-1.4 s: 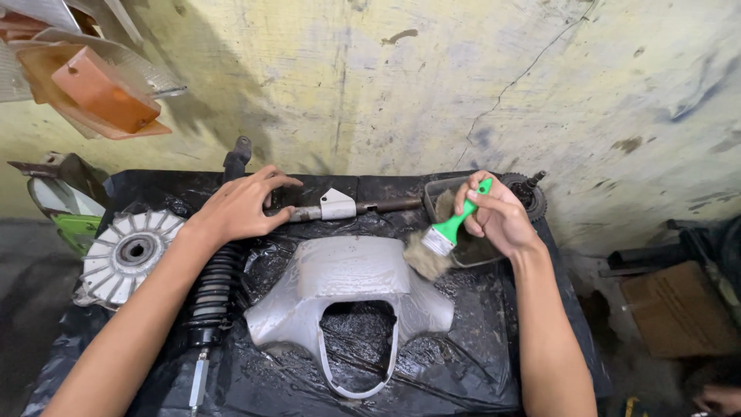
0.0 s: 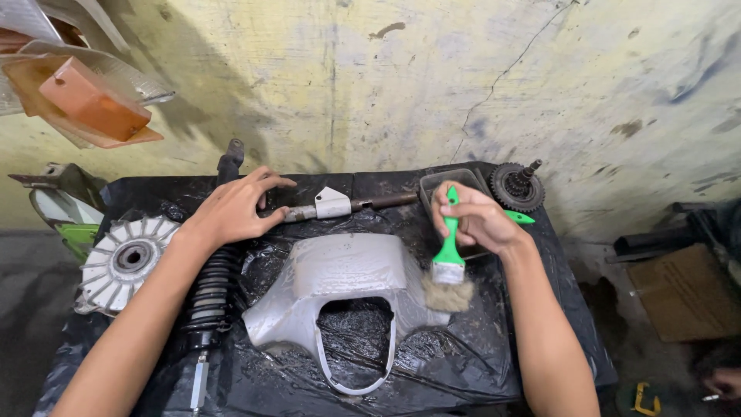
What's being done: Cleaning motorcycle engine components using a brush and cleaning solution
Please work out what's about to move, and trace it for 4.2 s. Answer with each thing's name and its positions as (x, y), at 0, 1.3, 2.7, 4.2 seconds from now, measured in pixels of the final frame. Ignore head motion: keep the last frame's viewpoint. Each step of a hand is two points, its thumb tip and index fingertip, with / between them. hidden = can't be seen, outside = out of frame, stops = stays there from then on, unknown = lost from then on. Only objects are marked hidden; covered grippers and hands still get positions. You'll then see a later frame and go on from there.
green-handled paintbrush with wide bristles: (449, 251) (424, 224) (403, 267) (432, 231)
right hand: (442, 208)/(443, 200) (444, 182)/(449, 177) (407, 217)/(411, 209) (443, 187)/(447, 181)

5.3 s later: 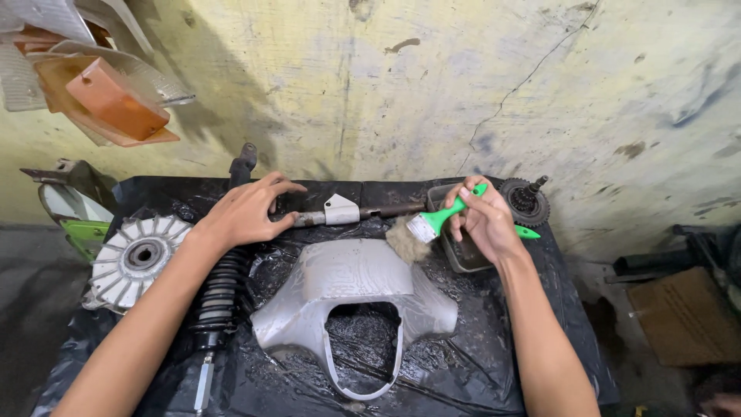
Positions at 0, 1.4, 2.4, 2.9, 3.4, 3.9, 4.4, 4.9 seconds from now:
green-handled paintbrush with wide bristles: (434, 221) (389, 231) (420, 250) (427, 232) (416, 227) (398, 241) (438, 258) (448, 244)
right hand: (462, 191)/(467, 185) (416, 208)/(426, 202) (432, 207)/(439, 200) (450, 196)/(457, 192) (444, 194)/(453, 190) (424, 208)/(430, 201) (438, 211)/(443, 202) (456, 202)/(461, 195)

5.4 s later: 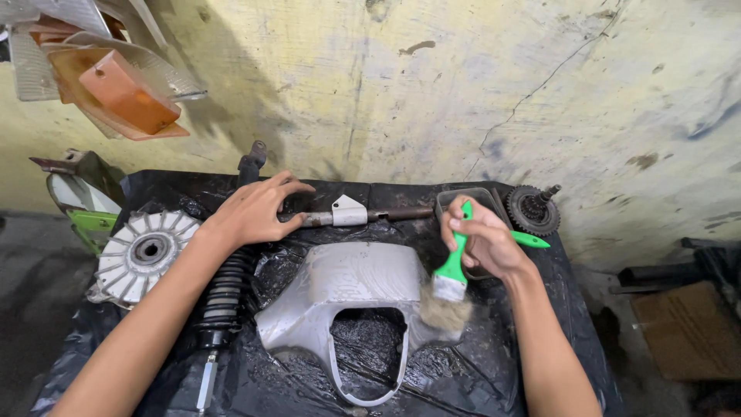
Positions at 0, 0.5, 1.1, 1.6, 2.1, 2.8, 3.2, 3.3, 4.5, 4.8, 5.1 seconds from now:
green-handled paintbrush with wide bristles: (452, 269) (441, 247) (431, 246) (417, 230) (383, 237) (352, 235) (330, 223) (321, 254) (327, 271) (391, 270) (347, 267)
right hand: (451, 221)/(455, 214) (456, 205)/(459, 200) (452, 208)/(460, 202) (446, 205)/(456, 200) (413, 223)/(426, 215) (370, 204)/(385, 199) (341, 188)/(350, 182) (324, 213)/(334, 200) (338, 230)/(348, 215) (379, 230)/(382, 215) (344, 221)/(346, 208)

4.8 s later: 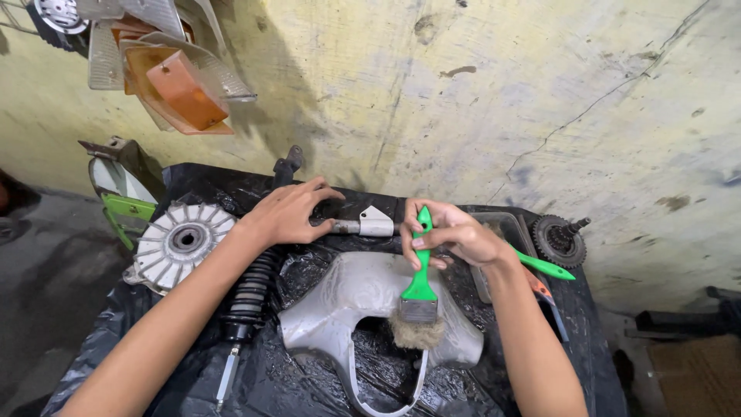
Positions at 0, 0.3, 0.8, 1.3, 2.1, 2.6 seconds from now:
green-handled paintbrush with wide bristles: (420, 284) (377, 277) (428, 278) (446, 271) (468, 273) (441, 264)
right hand: (413, 243)/(417, 229) (379, 231)/(381, 219) (427, 233)/(427, 220) (445, 224)/(442, 213) (444, 234)/(447, 224) (441, 217)/(445, 210)

